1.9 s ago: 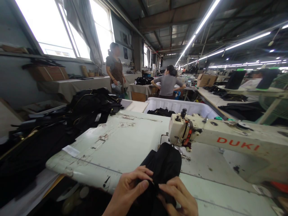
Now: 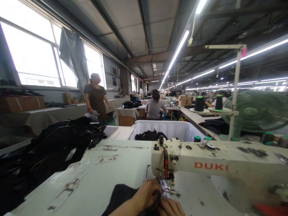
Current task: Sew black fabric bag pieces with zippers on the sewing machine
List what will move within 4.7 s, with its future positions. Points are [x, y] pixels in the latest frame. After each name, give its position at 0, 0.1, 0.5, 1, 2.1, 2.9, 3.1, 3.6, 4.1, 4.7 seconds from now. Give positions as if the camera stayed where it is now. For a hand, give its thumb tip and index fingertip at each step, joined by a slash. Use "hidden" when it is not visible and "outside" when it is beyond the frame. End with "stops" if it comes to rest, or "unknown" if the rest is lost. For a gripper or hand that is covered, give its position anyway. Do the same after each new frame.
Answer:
black fabric bag piece with gold zipper: [128, 201] [130, 203] outside [127, 209] [132, 188] [133, 185] [132, 185] [134, 186] [135, 187] [133, 185]
left hand: [164, 196]/[162, 196] [165, 196]/[163, 194] [161, 198]/[167, 199] [155, 215]/outside [155, 199]/[161, 191] [156, 197]/[161, 193] [156, 196]/[161, 192] outside/[158, 204] [157, 201]/[160, 204] [156, 203]/[162, 202]

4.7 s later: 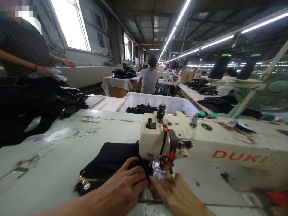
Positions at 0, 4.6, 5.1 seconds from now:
left hand: [143, 188]/[151, 187] outside outside
right hand: [160, 185]/[150, 178] outside outside

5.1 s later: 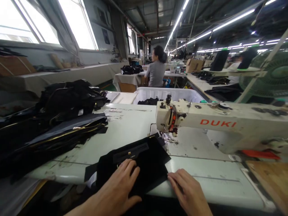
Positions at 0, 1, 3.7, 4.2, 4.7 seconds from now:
black fabric bag piece with gold zipper: [133, 168] [133, 168] hidden hidden [137, 157]
left hand: [136, 188]/[141, 167] [139, 162]/[141, 151] unknown
right hand: [173, 178]/[168, 178] [164, 183]/[158, 180] unknown

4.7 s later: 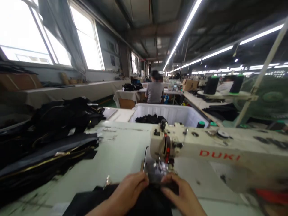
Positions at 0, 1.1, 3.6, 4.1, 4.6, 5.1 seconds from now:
black fabric bag piece with gold zipper: [124, 203] outside outside outside outside outside
left hand: [151, 184]/[151, 184] [153, 193]/[152, 198] outside outside unknown

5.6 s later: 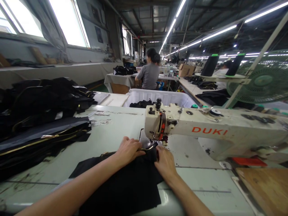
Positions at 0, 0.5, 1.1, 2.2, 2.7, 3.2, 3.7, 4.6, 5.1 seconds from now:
black fabric bag piece with gold zipper: [121, 183] [117, 183] [109, 184] [118, 154] [118, 152] [118, 151] [117, 149] [119, 152] [120, 151]
left hand: [144, 151]/[140, 150] [150, 161]/[153, 157] [141, 166]/[146, 157] [146, 155]/[151, 157] [145, 153]/[150, 154] [146, 151]/[152, 153] [146, 150]/[150, 152] [144, 157]/[155, 150] [145, 158]/[152, 154]
right hand: [157, 154]/[154, 155] [159, 153]/[155, 148] [150, 157]/[146, 158] [157, 155]/[154, 157] [160, 155]/[153, 154] [159, 153]/[156, 156] [158, 150]/[156, 155] [159, 145]/[158, 150] [157, 147]/[158, 151]

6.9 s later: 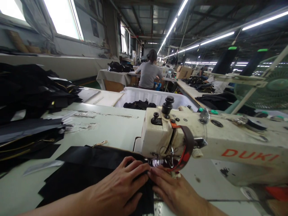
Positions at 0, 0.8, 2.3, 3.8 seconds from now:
black fabric bag piece with gold zipper: [98, 176] [100, 177] [100, 169] [104, 175]
left hand: [139, 193]/[152, 182] [141, 192]/[154, 182] [140, 185]/[153, 181] [146, 204]/[155, 182]
right hand: [154, 187]/[148, 174] [166, 180]/[152, 169] [162, 179]/[151, 168] [164, 183]/[153, 176]

